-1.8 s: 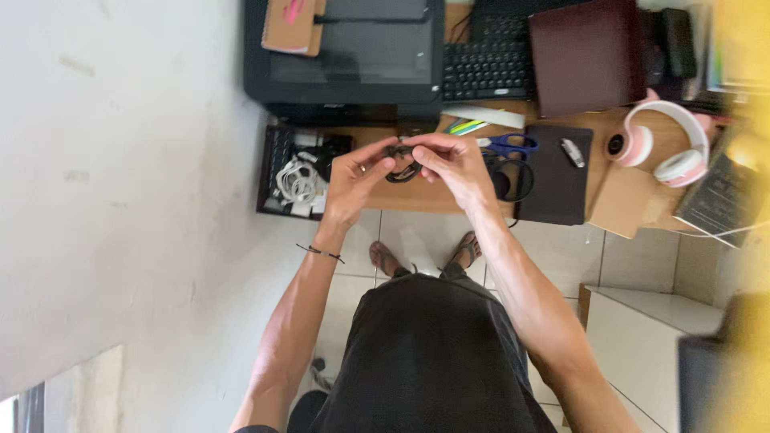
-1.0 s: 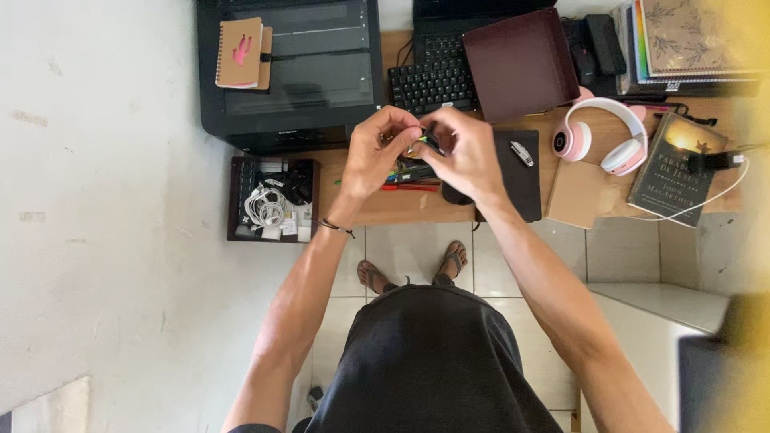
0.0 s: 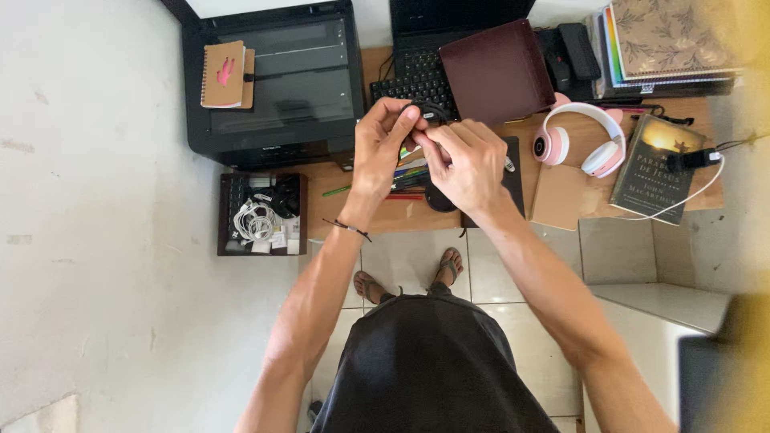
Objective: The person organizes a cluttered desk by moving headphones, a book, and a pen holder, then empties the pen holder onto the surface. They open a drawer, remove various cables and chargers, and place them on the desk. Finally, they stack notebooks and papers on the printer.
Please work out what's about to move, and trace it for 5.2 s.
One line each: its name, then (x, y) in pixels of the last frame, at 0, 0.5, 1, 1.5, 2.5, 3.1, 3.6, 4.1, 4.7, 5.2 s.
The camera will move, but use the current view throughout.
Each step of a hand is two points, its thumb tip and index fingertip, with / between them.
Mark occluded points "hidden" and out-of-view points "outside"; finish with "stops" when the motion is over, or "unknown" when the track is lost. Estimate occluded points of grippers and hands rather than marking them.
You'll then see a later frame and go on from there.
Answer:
thin black cable: (431, 115) (424, 140) (418, 125) (403, 106) (569, 145) (590, 142) (565, 133) stops
white wired earphones: (253, 220) (253, 220) (253, 220) (253, 220) (253, 220) (253, 220) (253, 220) (262, 214) (243, 205) (311, 69)
left hand: (411, 111)/(415, 113) (426, 135)/(433, 125) (423, 121)/(421, 112) (389, 98)/(398, 104) (452, 109)/(453, 97) (378, 186)/(383, 178) (254, 227)/(232, 217) (267, 227)/(262, 223) (236, 206)/(233, 201) (293, 85)/(294, 70)
right hand: (419, 129)/(431, 133) (445, 126)/(440, 118) (450, 132)/(468, 138) (489, 144)/(493, 148) (648, 102)/(644, 101) (619, 164)/(635, 152) (404, 235)/(399, 231) (332, 251)/(323, 248) (239, 216)/(228, 190) (312, 37)/(299, 23)

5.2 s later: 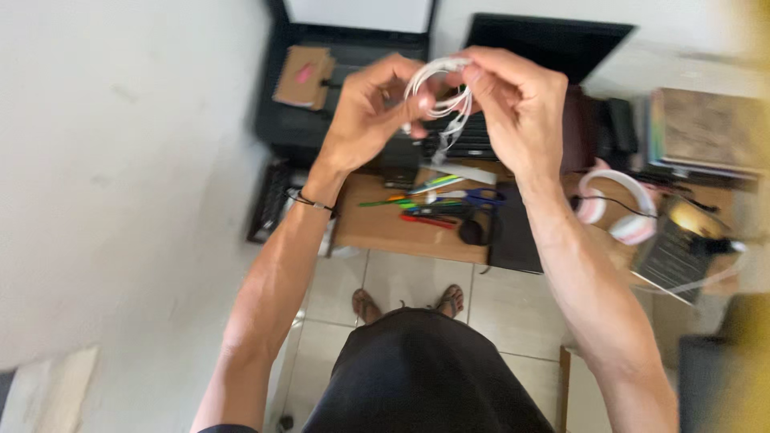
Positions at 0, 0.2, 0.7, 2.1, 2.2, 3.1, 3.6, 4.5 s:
white wired earphones: (438, 91) (529, 63) (615, 74) (577, 143) stops
white USB cable: hidden hidden hidden (298, 211) (301, 209) (366, 168) (411, 170) (436, 144)
left hand: (431, 101)/(431, 89) (518, 59)/(521, 58) outside/(498, 15) (295, 220)/(289, 214) (303, 217)/(292, 215) (365, 167)/(360, 160) (399, 167)/(406, 165) (418, 144)/(415, 143)
right hand: (466, 66)/(456, 51) (582, 59)/(575, 49) (756, 120)/(759, 112) (504, 204)/(504, 189) (465, 214)/(464, 201) (389, 176)/(385, 164) (421, 170)/(418, 161) (475, 172)/(475, 170)

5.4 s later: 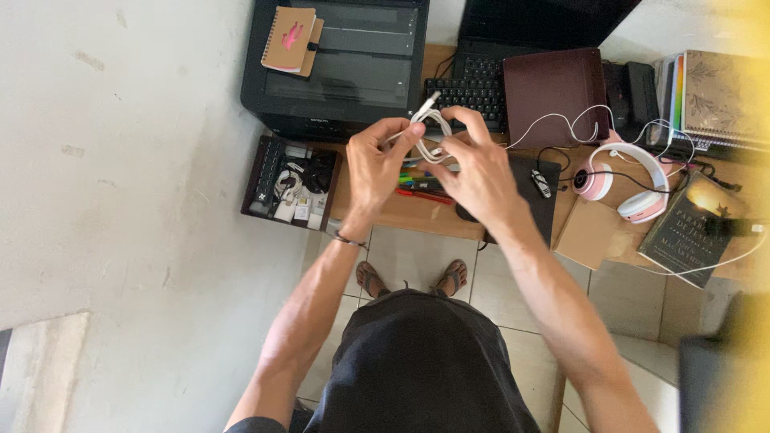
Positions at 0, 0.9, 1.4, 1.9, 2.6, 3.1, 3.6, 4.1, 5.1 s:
white USB cable: (432, 132) (456, 121) (393, 73) (336, 40) (358, 51) stops
black USB hub: (267, 174) (267, 174) hidden hidden (264, 162) (328, 40) (349, 48) (347, 36) (347, 36)
left hand: (415, 127)/(413, 129) (359, 126)/(363, 139) (271, 55)/(287, 73) (265, 68)/(256, 56) (265, 186)/(246, 164) (317, 80)/(296, 43) (324, 58)/(316, 26) (291, 200)/(284, 185) (293, 211)/(285, 185)
right hand: (420, 170)/(436, 151) (518, 122)/(516, 121) (543, 51)/(534, 69) (366, 74)/(360, 61) (350, 154)/(346, 146) (386, 192)/(380, 182) (395, 200)/(395, 192) (309, 186)/(297, 166) (307, 196)/(301, 178)

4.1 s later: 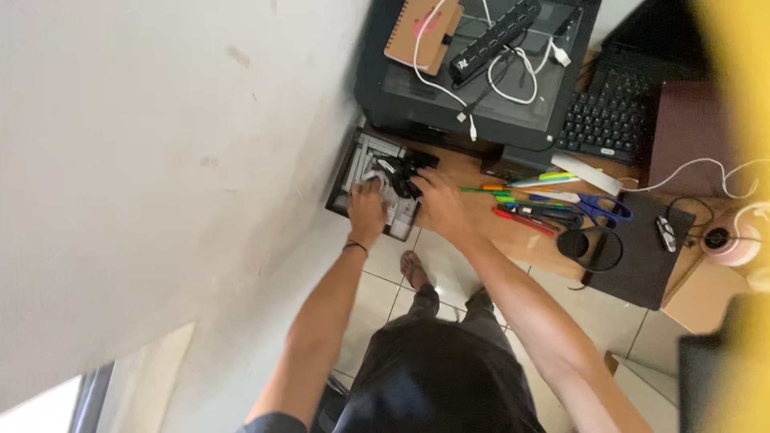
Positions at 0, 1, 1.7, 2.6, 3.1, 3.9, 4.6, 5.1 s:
bundled black cable: (415, 166) (411, 167) (605, 206) (695, 240) (670, 234) stops
coiled black USB cable: (403, 180) (399, 181) (608, 235) (727, 271) (745, 264) outside outside (746, 248)
white wall charger: hidden hidden hidden (388, 196) (384, 197) (680, 240) (658, 214) (658, 214)
small white charger: hidden hidden hidden hidden hidden (688, 244) (691, 203) (691, 203)
bundled white cable: (374, 182) (376, 189) (387, 190) (391, 190) (387, 190) (665, 190) (626, 184) (608, 185)
left hand: (386, 202)/(380, 185) (384, 213)/(380, 185) (401, 215)/(389, 188) (406, 226)/(392, 189) (400, 214)/(393, 198) (713, 225)/(702, 198) (664, 201)/(658, 194) (622, 189)/(642, 175)
right hand: (421, 199)/(413, 177) (406, 203)/(403, 183) (590, 225)/(609, 218) (738, 262)/(734, 258) (756, 272)/(764, 260) (720, 257)/(743, 234) (733, 227)/(741, 220) (726, 262)/(729, 255)

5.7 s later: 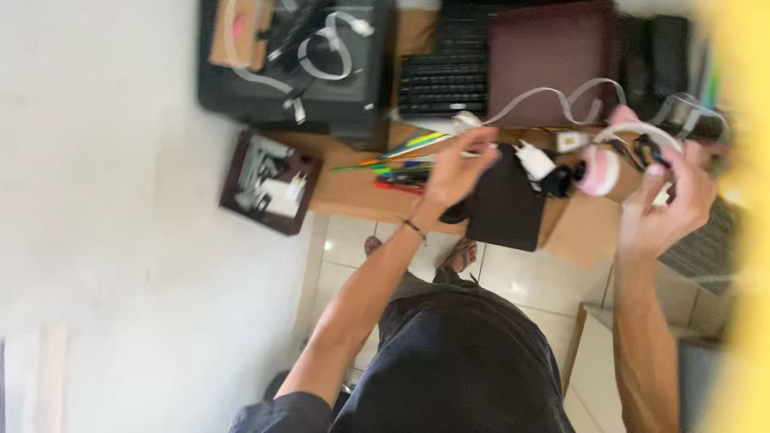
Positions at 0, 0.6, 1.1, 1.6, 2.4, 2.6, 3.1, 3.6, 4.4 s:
coiled black USB cable: (650, 152) (363, 155) (346, 154) (353, 156) (361, 135) (387, 122) (635, 99) (650, 121) (650, 121)
left hand: (492, 155)/(492, 131) (326, 158)/(328, 144) (312, 153)/(317, 143) (298, 160)/(296, 155) (326, 124)/(325, 124) (384, 128)/(387, 125) (449, 97)/(452, 103) (593, 131)/(620, 87) (268, 211)/(256, 196)
right hand: (649, 165)/(660, 154) (364, 152)/(364, 148) (325, 167)/(326, 165) (336, 172)/(330, 170) (423, 186)/(424, 187) (520, 165)/(526, 161) outside (741, 138)/(761, 81) (446, 182)/(442, 175)

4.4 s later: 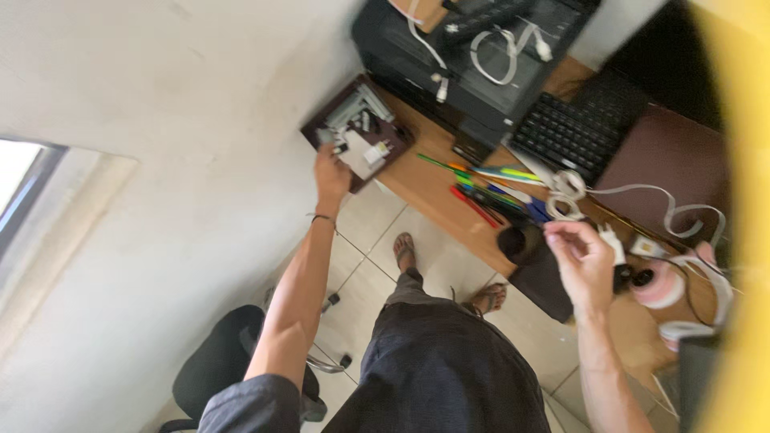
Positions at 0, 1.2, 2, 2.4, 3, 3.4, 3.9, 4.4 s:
white charger with yellow label: (377, 152) hidden (646, 342) (704, 397) (711, 375) (707, 356) stops
small black and silver gadget: (366, 121) (361, 101) (662, 329) (717, 384) (764, 383) (764, 383) hidden hidden
small black adapter: hidden hidden (516, 189) (578, 264) (647, 312) (671, 312) stops
small round gray piece: (326, 137) hidden (521, 201) (584, 272) (618, 306) (638, 327) (627, 328) (619, 319)
left hand: (339, 162)/(336, 143) (333, 132)/(332, 124) (545, 204)/(548, 198) (630, 301)/(625, 287) (694, 337)/(691, 319) (654, 345)/(686, 334) (638, 346)/(656, 331) (567, 323)/(569, 312)
right hand: (552, 237)/(553, 229) (359, 142)/(355, 110) (670, 357)/(660, 344) (729, 416)/(721, 399) (744, 397)/(736, 383) (715, 371)/(723, 368) outside outside

